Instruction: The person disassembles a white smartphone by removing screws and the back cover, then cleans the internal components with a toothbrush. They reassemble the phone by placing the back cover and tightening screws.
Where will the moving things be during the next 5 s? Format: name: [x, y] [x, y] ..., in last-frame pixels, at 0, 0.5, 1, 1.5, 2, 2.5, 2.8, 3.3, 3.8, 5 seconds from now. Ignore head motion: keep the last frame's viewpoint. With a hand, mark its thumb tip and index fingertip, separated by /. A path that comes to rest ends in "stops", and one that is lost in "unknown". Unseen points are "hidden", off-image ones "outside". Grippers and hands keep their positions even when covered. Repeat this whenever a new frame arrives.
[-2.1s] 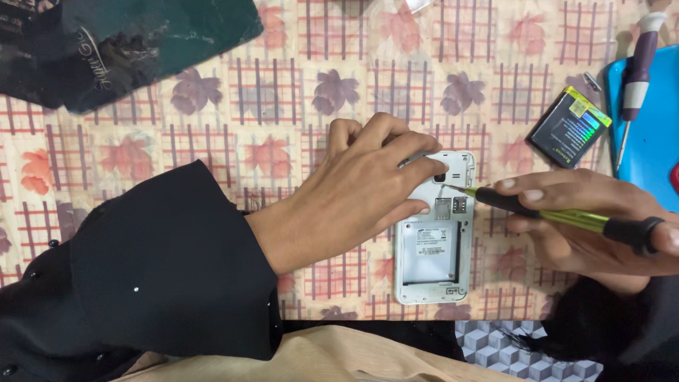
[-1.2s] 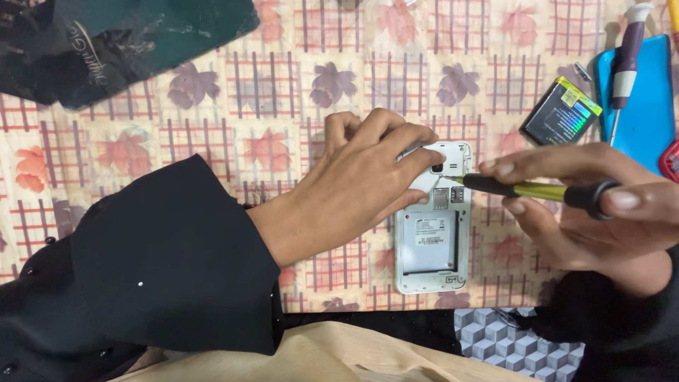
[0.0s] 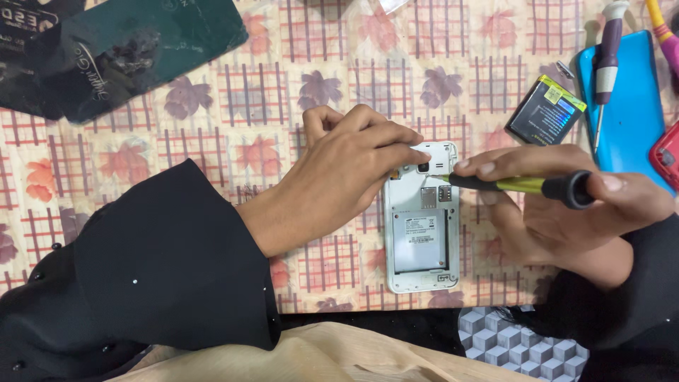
green and black screwdriver: [513, 185] [521, 180] [494, 172] [499, 174] [502, 176] [497, 179] [500, 174] [503, 176] [500, 178] [507, 178]
left hand: [394, 168]/[421, 156] [384, 142]/[400, 77] [382, 103]/[386, 60] [384, 106]/[387, 62] [293, 46]/outside [256, 54]/outside [295, 67]/outside [330, 81]/[342, 1] [351, 94]/[346, 4] [365, 103]/[351, 14]
right hand: [493, 185]/[581, 184] [467, 196]/[590, 175] [484, 182]/[507, 157] [480, 187]/[561, 149] [479, 209]/[552, 168] [467, 196]/[543, 164] [467, 194]/[561, 167] [472, 192]/[547, 165] [489, 200]/[534, 181] [561, 183]/[484, 189]

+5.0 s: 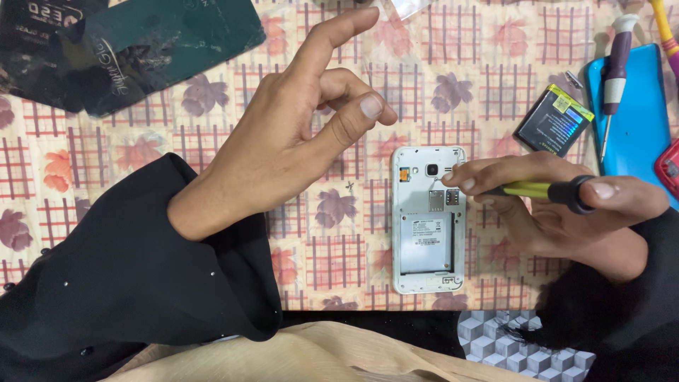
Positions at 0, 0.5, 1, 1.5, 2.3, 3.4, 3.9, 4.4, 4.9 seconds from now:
green and black screwdriver: [520, 189] [564, 226] [589, 231] [578, 222] [544, 245] [523, 245] [521, 241] [523, 237] [515, 239]
left hand: [380, 111]/[369, 20] [415, 214]/[427, 191] [361, 170]/[364, 169] [370, 171]/[367, 157] [402, 247]/[422, 200] [396, 243]/[420, 197] [373, 107]/outside [350, 94]/outside [356, 93]/outside
right hand: [575, 197]/[495, 199] [507, 238]/[496, 226] [539, 244]/[538, 229] [546, 235]/[540, 208] [542, 258]/[510, 228] [518, 259]/[588, 255] [488, 250]/[584, 239] [489, 247]/[594, 234] [481, 248]/[514, 227]

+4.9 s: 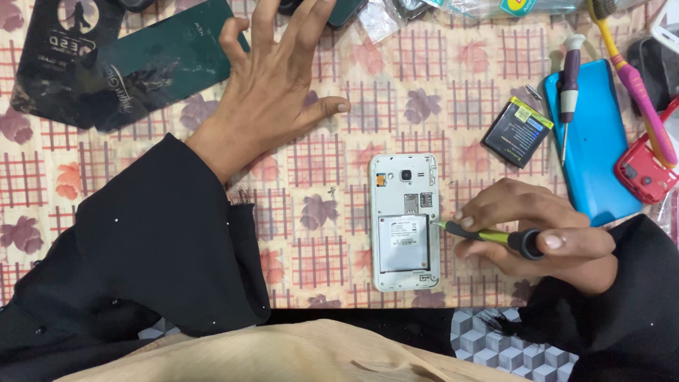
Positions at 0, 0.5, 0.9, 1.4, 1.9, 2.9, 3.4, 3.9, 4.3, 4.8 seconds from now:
green and black screwdriver: [490, 236] [491, 233] [493, 231] [490, 231] [496, 230] [498, 241] [496, 247] [500, 243] [508, 246] [504, 247]
left hand: [344, 109]/[320, 13] [339, 107]/[312, 12] [330, 106]/[308, 13] [343, 116]/[321, 22] [403, 226]/[416, 158] [402, 229]/[404, 161] stops
right hand: [462, 247]/[487, 224] [466, 244]/[533, 225] [467, 249]/[531, 219] [470, 249]/[523, 219] [471, 249]/[542, 221] [533, 266]/[467, 242] [516, 263]/[482, 230] [538, 247]/[469, 244] [559, 250]/[481, 249] [546, 252]/[471, 246]

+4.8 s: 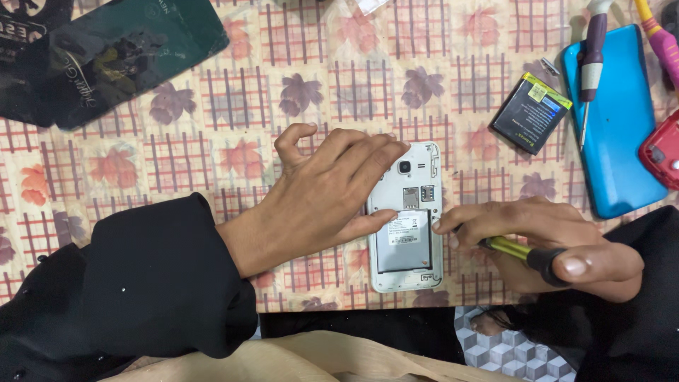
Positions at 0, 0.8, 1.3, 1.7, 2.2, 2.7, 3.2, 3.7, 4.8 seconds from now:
green and black screwdriver: [505, 245] [500, 246] [494, 245] [496, 249] [494, 248] [503, 250] [532, 291] [550, 264] hidden
left hand: [395, 223]/[396, 151] [394, 222]/[394, 151] [394, 223]/[393, 152] [394, 222]/[393, 152] [394, 223]/[393, 151] [392, 222]/[394, 153] [407, 261]/[401, 242] [402, 226]/[403, 223] [326, 178]/[317, 166]
right hand: [551, 254]/[469, 242] [518, 259]/[476, 241] [495, 266]/[472, 246] [496, 261]/[493, 239] [485, 265]/[475, 244] [521, 262]/[481, 243] [494, 285]/[497, 272] [516, 281]/[511, 242] [491, 184]/[471, 177]

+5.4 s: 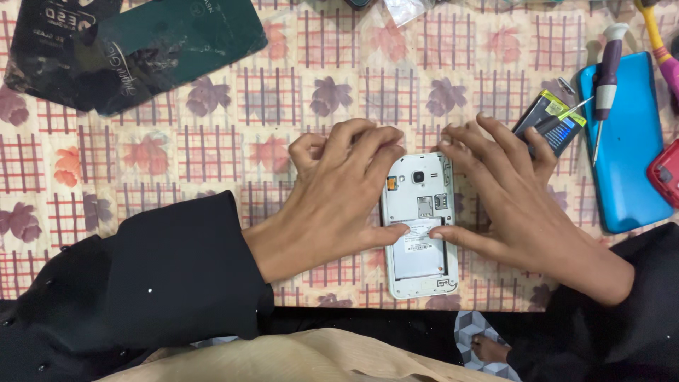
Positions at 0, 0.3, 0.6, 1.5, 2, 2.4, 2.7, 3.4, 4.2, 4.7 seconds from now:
white phone housing frame: [419, 225] [429, 226] [435, 228] [465, 214] [459, 249] [440, 247] [433, 224] [480, 186] [458, 180] [450, 182]
phone display with copper backing: hidden hidden hidden [444, 159] [456, 176] [444, 164] [433, 138] [400, 140] [420, 106] [420, 106]
phone chassis with blue circuit board: [418, 231] [426, 235] [431, 239] [450, 230] [439, 266] [428, 262] [423, 239] [478, 199] [449, 196] [441, 196]
left hand: [401, 240]/[393, 151] [411, 243]/[409, 152] [418, 243]/[421, 157] [433, 224]/[453, 150] [403, 228]/[423, 196] [399, 211]/[402, 189] [393, 181]/[402, 168] [406, 126]/[409, 59] [436, 219]/[421, 159] [423, 215]/[396, 167]
right hand: [434, 241]/[446, 146] [443, 235]/[458, 150] [450, 233]/[475, 155] [481, 227]/[524, 139] [475, 309]/[526, 229] [462, 304]/[507, 232] [464, 244]/[494, 174] [523, 189]/[547, 100] [483, 194]/[511, 108] [459, 200]/[495, 119]

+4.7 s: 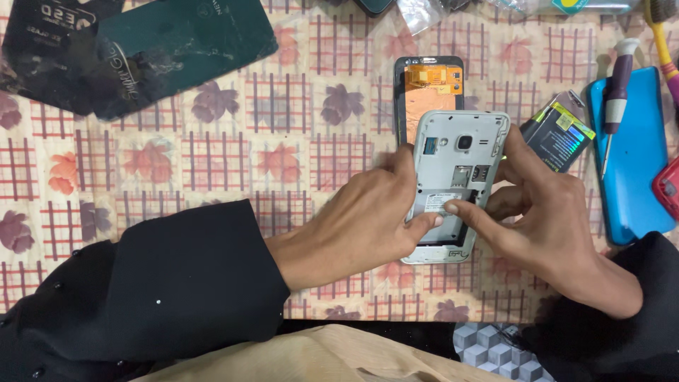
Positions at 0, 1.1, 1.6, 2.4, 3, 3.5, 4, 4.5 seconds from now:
green and black screwdriver: [524, 127] [524, 127] [521, 139] [517, 157] stops
white phone housing frame: [454, 188] [448, 183] [450, 178] [352, 76] [286, 47] [283, 40] stops
phone chassis with blue circuit board: [443, 202] [438, 193] [438, 189] [430, 188] [430, 188] [426, 185] stops
purple and white screwdriver: [615, 106] [615, 106] [615, 106] [615, 106] [615, 106] [615, 106] [615, 106] [639, 103]
left hand: [429, 220]/[401, 173] [423, 215]/[395, 105] [418, 179]/[410, 94] [298, 92]/outside [278, 48]/[277, 8] [412, 166]/[412, 113] [406, 167]/[417, 102] [410, 189]/[422, 106]
right hand: [462, 205]/[497, 127] [453, 199]/[497, 132] [468, 176]/[502, 96] [509, 237]/[518, 208] [584, 122]/[606, 115] [570, 122]/[592, 103] [542, 137]/[552, 105] [598, 129]/[652, 70]

